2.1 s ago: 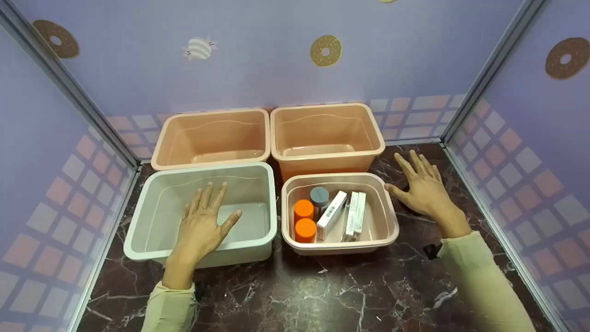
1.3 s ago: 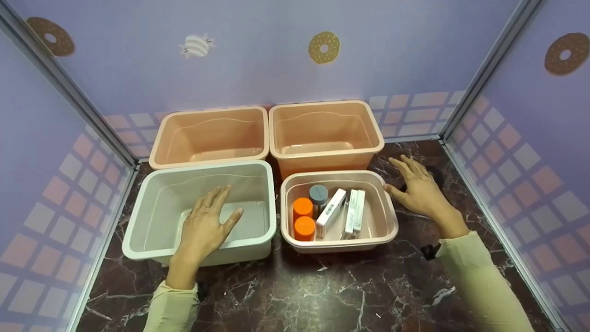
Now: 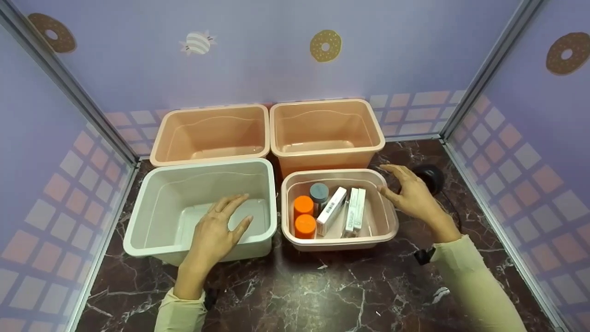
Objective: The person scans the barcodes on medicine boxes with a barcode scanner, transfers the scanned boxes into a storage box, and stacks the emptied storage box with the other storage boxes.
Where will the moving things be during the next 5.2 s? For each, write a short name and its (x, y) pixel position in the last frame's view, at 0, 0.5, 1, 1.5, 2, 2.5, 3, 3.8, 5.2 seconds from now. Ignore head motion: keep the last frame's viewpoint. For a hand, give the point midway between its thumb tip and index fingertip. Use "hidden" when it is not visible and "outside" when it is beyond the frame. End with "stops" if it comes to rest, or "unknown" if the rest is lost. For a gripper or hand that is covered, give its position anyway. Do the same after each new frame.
left hand: (248, 202) (254, 210) (259, 214) (266, 218) (273, 221) (279, 224) (287, 228) (304, 238) (304, 238)
right hand: (376, 174) (372, 176) (367, 180) (363, 180) (358, 184) (352, 189) (348, 192) (344, 195) (337, 196)

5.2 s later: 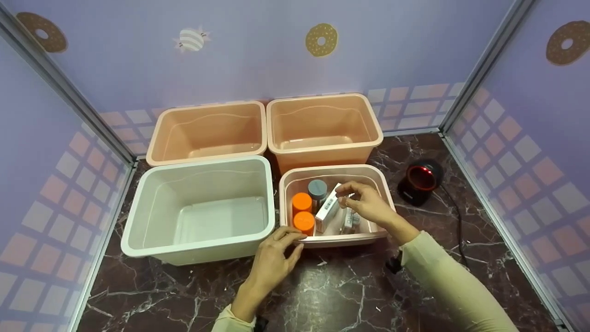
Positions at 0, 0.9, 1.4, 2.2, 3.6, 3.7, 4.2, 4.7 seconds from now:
right hand: (335, 193) (326, 193) (323, 191) (321, 186) (317, 190) (317, 189) (317, 187) (322, 182)

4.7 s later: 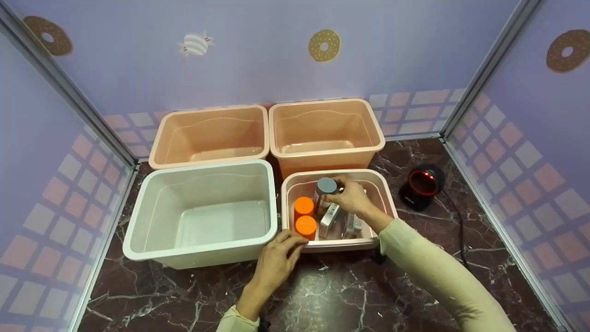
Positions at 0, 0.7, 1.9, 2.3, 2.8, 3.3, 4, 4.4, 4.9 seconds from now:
medicine bottle with gray-blue cap: (324, 195) (328, 190) (352, 184) (360, 184) (375, 182) (391, 178) (408, 176) (413, 178) (416, 183)
right hand: (324, 186) (329, 179) (354, 174) (363, 173) (378, 170) (394, 167) (413, 165) (417, 168) (420, 171)

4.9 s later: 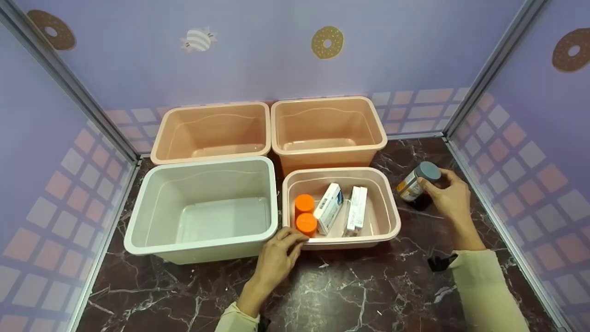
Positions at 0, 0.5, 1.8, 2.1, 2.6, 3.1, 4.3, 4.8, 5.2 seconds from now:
medicine bottle with gray-blue cap: (418, 182) (420, 184) (425, 191) (427, 192) (428, 191) (429, 190) (423, 187) stops
right hand: (422, 170) (424, 173) (430, 179) (431, 179) (435, 181) (436, 180) (430, 178) stops

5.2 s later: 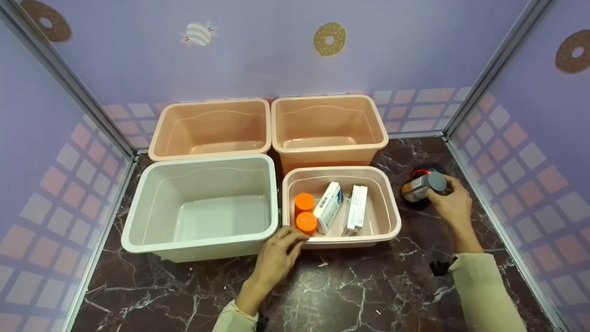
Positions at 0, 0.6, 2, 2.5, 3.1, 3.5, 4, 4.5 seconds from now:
medicine bottle with gray-blue cap: (423, 187) (427, 190) (426, 196) (423, 199) (425, 198) (426, 198) stops
right hand: (430, 178) (432, 181) (434, 187) (431, 190) (433, 191) (433, 191) (435, 191) (438, 193)

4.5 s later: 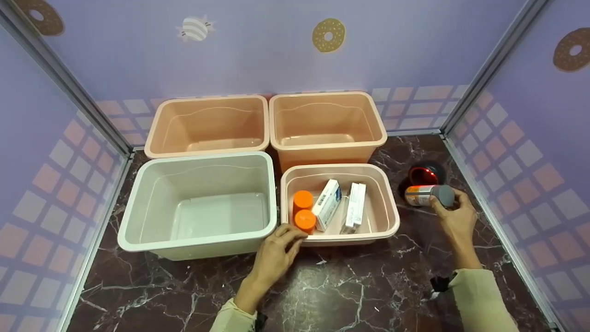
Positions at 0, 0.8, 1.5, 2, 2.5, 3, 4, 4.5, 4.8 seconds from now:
medicine bottle with gray-blue cap: (429, 196) (425, 197) (428, 200) (430, 198) (433, 196) (431, 197) (425, 189) (420, 183) (418, 180)
right hand: (436, 190) (433, 192) (435, 194) (438, 195) (441, 193) (440, 193) (433, 184) (428, 178) (426, 175)

